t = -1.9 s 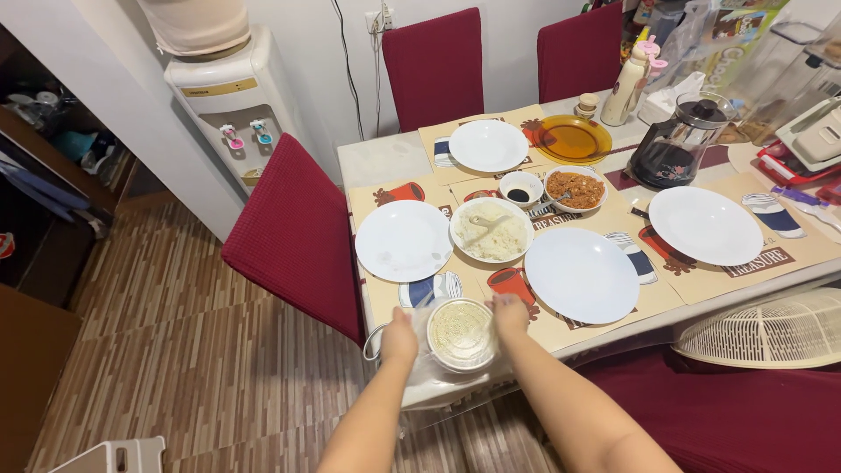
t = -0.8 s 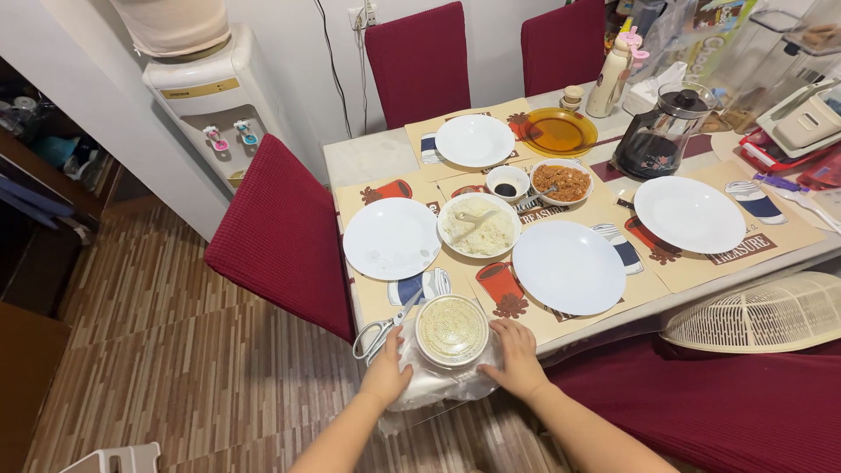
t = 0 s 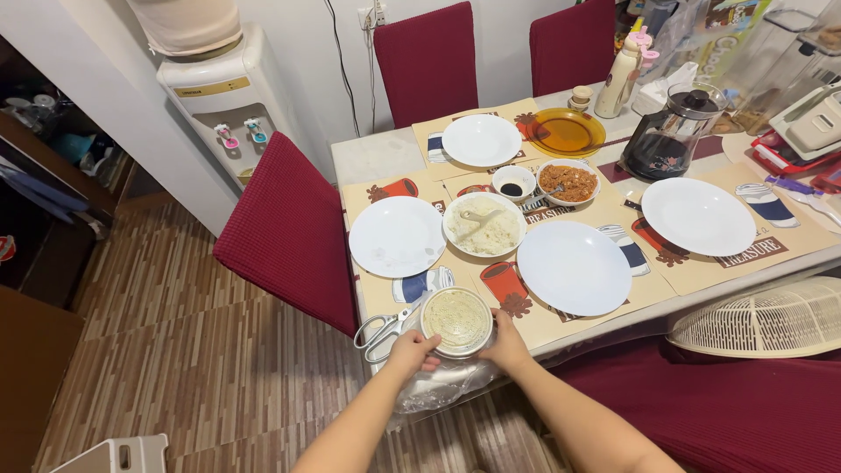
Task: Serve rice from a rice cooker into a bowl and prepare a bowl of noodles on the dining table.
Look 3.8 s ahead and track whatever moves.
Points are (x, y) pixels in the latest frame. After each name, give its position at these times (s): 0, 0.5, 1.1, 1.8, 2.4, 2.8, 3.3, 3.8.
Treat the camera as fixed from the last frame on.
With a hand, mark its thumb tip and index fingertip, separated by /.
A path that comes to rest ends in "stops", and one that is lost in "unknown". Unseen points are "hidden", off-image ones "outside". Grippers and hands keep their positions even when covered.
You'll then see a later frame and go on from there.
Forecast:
clear plastic bag: (447, 381) (465, 379) (471, 399) (566, 339) (744, 345) outside outside outside
paper takeout soup bowl: (456, 327) (462, 322) (450, 302) (477, 337) (484, 343) stops
clear round plastic lid: (456, 319) (462, 314) (450, 294) (477, 329) (488, 334) stops
clear tray of yellow noodles: (456, 321) (462, 315) (450, 295) (477, 331) (487, 335) stops
left hand: (437, 336)/(426, 345) (448, 335)/(442, 344) (437, 316)/(436, 321) (471, 318)/(436, 316) (696, 313)/(665, 281) outside outside outside
right hand: (475, 356)/(488, 309) (491, 361)/(497, 319) (512, 392)/(516, 381) (611, 368)/(620, 361) (797, 400)/(808, 392) outside outside outside

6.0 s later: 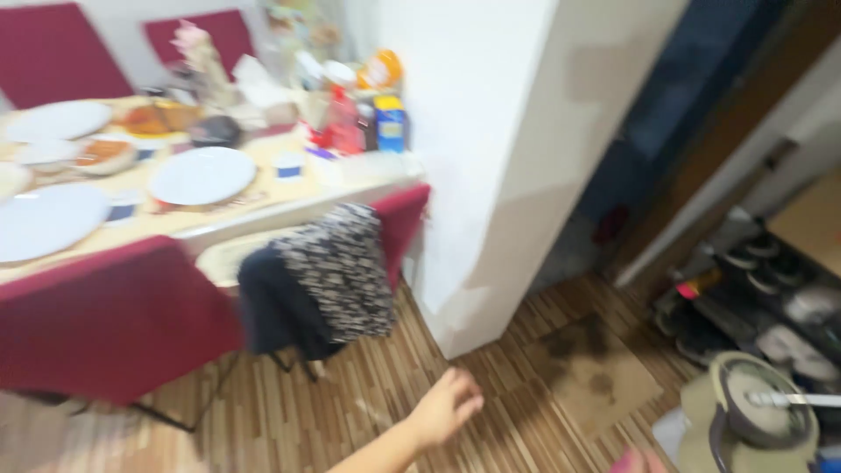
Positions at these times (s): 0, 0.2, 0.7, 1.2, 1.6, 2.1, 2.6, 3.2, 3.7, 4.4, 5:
paper takeout soup bowl: outside outside outside outside outside outside outside outside outside (18, 231) (37, 264)
clear tray of yellow noodles: outside outside outside outside outside outside outside outside outside (15, 228) (35, 260)
left hand: (478, 407)/(473, 399) (430, 287)/(428, 265) (16, 180)/(16, 160) (10, 313)/(12, 305) (14, 292)/(22, 279) (42, 270)/(59, 250) (43, 268)/(55, 261) (54, 270)/(71, 258) (39, 263)/(59, 254) outside outside
right hand: (602, 431)/(603, 421) (548, 269)/(549, 261) (151, 115)/(160, 100) (49, 199)/(61, 186) (89, 237)/(104, 213) (87, 272)/(124, 202) (67, 269)/(137, 218) (61, 277)/(108, 211) (74, 269)/(118, 218) (83, 271)/(126, 217) (110, 230)/(119, 212)

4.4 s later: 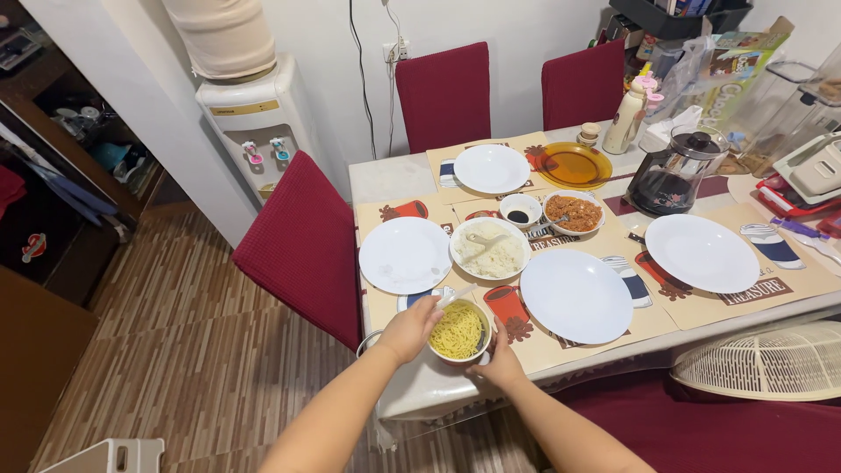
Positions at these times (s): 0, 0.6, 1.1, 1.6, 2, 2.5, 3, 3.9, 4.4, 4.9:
paper takeout soup bowl: (459, 334) (476, 373) (476, 373) (476, 373) (476, 373) (476, 373) (476, 373) (483, 377) stops
clear round plastic lid: (447, 300) (451, 324) (435, 375) (593, 432) (608, 428) (586, 398) (638, 459) stops
clear tray of yellow noodles: (457, 331) (474, 368) (474, 368) (474, 368) (474, 368) (474, 368) (474, 368) (476, 367) (477, 370) (480, 373)
left hand: (440, 313)/(438, 300) (427, 298)/(421, 301) (381, 346)/(393, 349) (488, 383)/(496, 382) (475, 415)/(476, 415) (447, 414)/(451, 414) (448, 399)/(447, 394) stops
right hand: (465, 370)/(497, 315) (509, 336)/(508, 314) (486, 306)/(482, 306) (563, 349)/(551, 341) (587, 364)/(579, 355) (544, 335)/(542, 323) (511, 337)/(512, 335) (501, 350)/(512, 344) (503, 356)/(515, 348) (510, 361)/(515, 352)

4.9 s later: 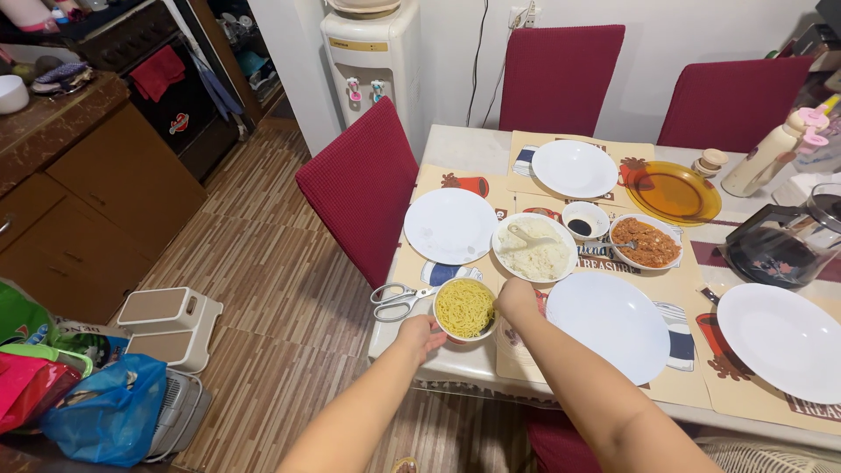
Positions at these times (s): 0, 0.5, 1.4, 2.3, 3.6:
clear tray of yellow noodles: (464, 307) (466, 309) (475, 301) (527, 313) (519, 328)
left hand: (433, 318)/(438, 320) (429, 315)/(437, 313) (431, 315)/(435, 316) (432, 318)/(429, 320) (489, 363)/(484, 355)
right hand: (496, 307)/(505, 302) (499, 301)/(503, 302) (511, 292)/(513, 294) (564, 313)/(567, 314) (572, 367)/(584, 322)

